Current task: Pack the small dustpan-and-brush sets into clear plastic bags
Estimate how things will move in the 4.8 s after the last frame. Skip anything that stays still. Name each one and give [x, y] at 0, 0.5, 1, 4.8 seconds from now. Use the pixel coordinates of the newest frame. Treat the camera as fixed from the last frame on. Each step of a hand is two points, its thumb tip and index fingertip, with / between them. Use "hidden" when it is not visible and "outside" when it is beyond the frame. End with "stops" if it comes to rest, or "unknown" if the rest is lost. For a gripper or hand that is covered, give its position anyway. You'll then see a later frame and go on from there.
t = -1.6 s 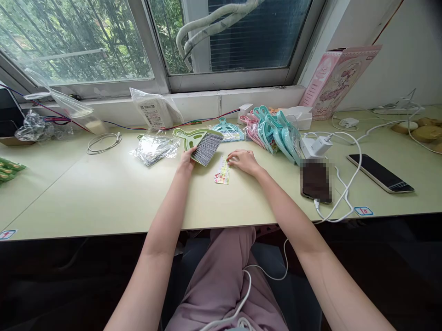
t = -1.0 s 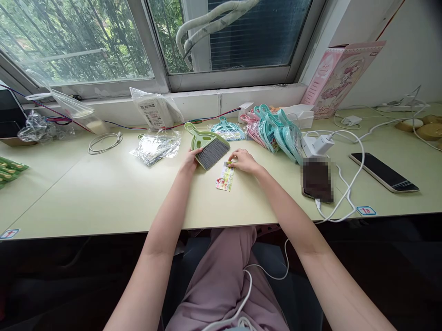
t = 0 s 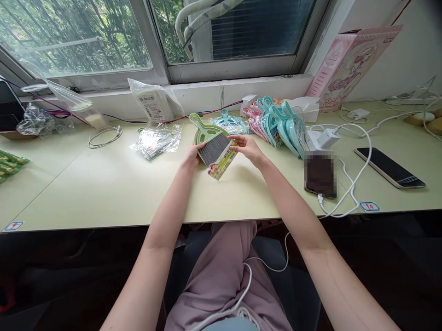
green dustpan-and-brush set: [211, 143] [224, 145] [224, 144] [232, 141]
colorful label card: [223, 161] [226, 154] [229, 154] [236, 144]
left hand: [208, 142]/[204, 137] [221, 144]/[219, 139] [225, 153]/[219, 136] unknown
right hand: [228, 149]/[227, 140] [236, 142]/[239, 140] [240, 144]/[241, 141] [237, 146]/[242, 143]

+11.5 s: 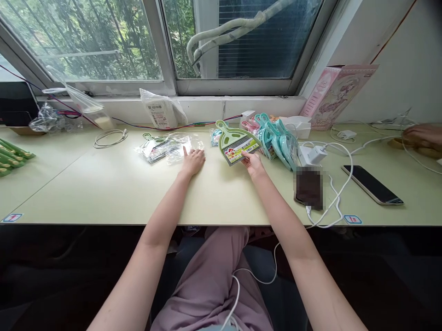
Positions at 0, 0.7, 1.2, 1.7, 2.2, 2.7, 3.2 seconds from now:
green dustpan-and-brush set: [237, 144] [235, 146] [226, 150] [218, 157] [219, 158] [219, 154] [228, 145]
colorful label card: [242, 151] [239, 151] [232, 155] [227, 159] [228, 160] [226, 158] [233, 150]
clear plastic bag: [184, 148] [185, 155] [182, 153] [180, 150] [188, 141] [201, 138] [215, 127]
left hand: [204, 156]/[206, 152] [196, 158]/[198, 154] [190, 158]/[187, 155] [190, 148]/[189, 149] [192, 145]/[194, 143] [212, 151]/[214, 147] [209, 141]/[215, 145]
right hand: [240, 152]/[245, 149] [239, 153]/[243, 149] [232, 156]/[237, 151] [226, 161]/[230, 155] [227, 160]/[230, 155] [226, 159]/[228, 154] [232, 152]/[237, 149]

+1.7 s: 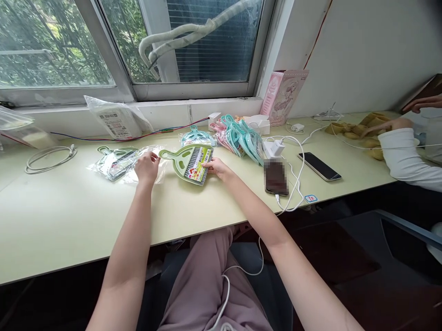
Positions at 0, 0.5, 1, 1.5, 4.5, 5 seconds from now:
green dustpan-and-brush set: [191, 164] [192, 164] [191, 161] [198, 150] [164, 196] [157, 201]
colorful label card: [200, 165] [200, 165] [199, 164] [204, 155] [182, 192] [176, 197]
clear plastic bag: [146, 162] [154, 152] [166, 147] [179, 135] hidden hidden
left hand: [158, 158]/[158, 159] [160, 155]/[162, 153] [182, 158]/[184, 154] [177, 149]/[185, 151] unknown
right hand: [198, 166]/[202, 160] [200, 166]/[203, 160] [198, 164]/[200, 159] [204, 156]/[208, 153] [182, 193]/[176, 186] [176, 198]/[172, 190]

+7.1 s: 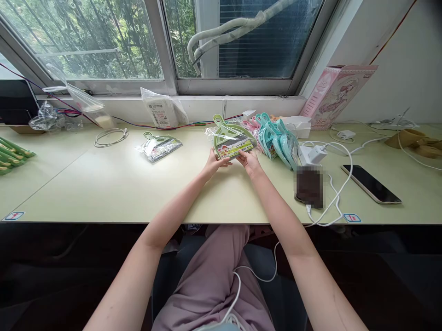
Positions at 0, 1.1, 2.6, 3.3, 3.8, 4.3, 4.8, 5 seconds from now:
green dustpan-and-brush set: [231, 142] [227, 142] [229, 144] [207, 146] [209, 152] [212, 150] stops
colorful label card: [235, 149] [232, 150] [234, 153] [210, 150] [211, 157] [213, 154] stops
clear plastic bag: [230, 139] [227, 146] [229, 146] [207, 150] [209, 156] [211, 153] stops
left hand: [232, 158]/[222, 150] [226, 153]/[222, 149] [229, 157]/[223, 151] [201, 154]/[202, 147] [202, 158]/[202, 153] [203, 156]/[205, 151] [206, 159]/[206, 155] [206, 159]/[207, 154]
right hand: [237, 150]/[242, 148] [235, 150]/[237, 147] [238, 153]/[239, 151] [244, 149]/[240, 142] [231, 156]/[232, 152] [227, 163]/[225, 147] [227, 158]/[228, 154] [227, 156]/[228, 154]

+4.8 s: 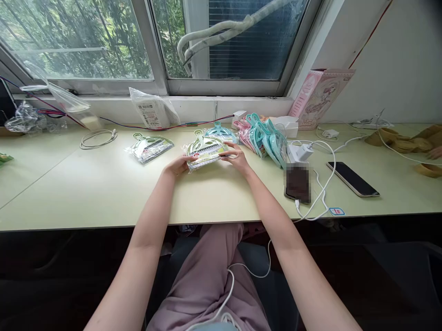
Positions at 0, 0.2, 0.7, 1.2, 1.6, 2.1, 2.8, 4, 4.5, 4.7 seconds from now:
green dustpan-and-brush set: [205, 151] [206, 151] [207, 151] [206, 150] [209, 148] [211, 148] [213, 149] [216, 145] [215, 146] [202, 138]
colorful label card: [207, 156] [208, 157] [209, 157] [208, 157] [211, 156] [213, 156] [215, 158] [216, 154] [214, 154] [204, 147]
clear plastic bag: [204, 151] [205, 151] [206, 151] [205, 150] [208, 149] [210, 149] [213, 150] [216, 146] [215, 146] [202, 139]
left hand: [198, 160]/[198, 156] [199, 160]/[199, 155] [201, 161]/[198, 156] [199, 161]/[201, 157] [203, 161]/[204, 157] [203, 161]/[205, 150] [207, 160]/[209, 154] [206, 152]/[205, 152] [202, 152]/[201, 153] [192, 146]/[191, 145]
right hand: [219, 158]/[220, 155] [219, 156]/[220, 154] [220, 154]/[220, 156] [220, 155]/[219, 155] [225, 150]/[225, 151] [225, 152]/[227, 144] [225, 153]/[228, 154] [224, 152]/[227, 150] [225, 148]/[225, 151] [226, 147]/[222, 149]

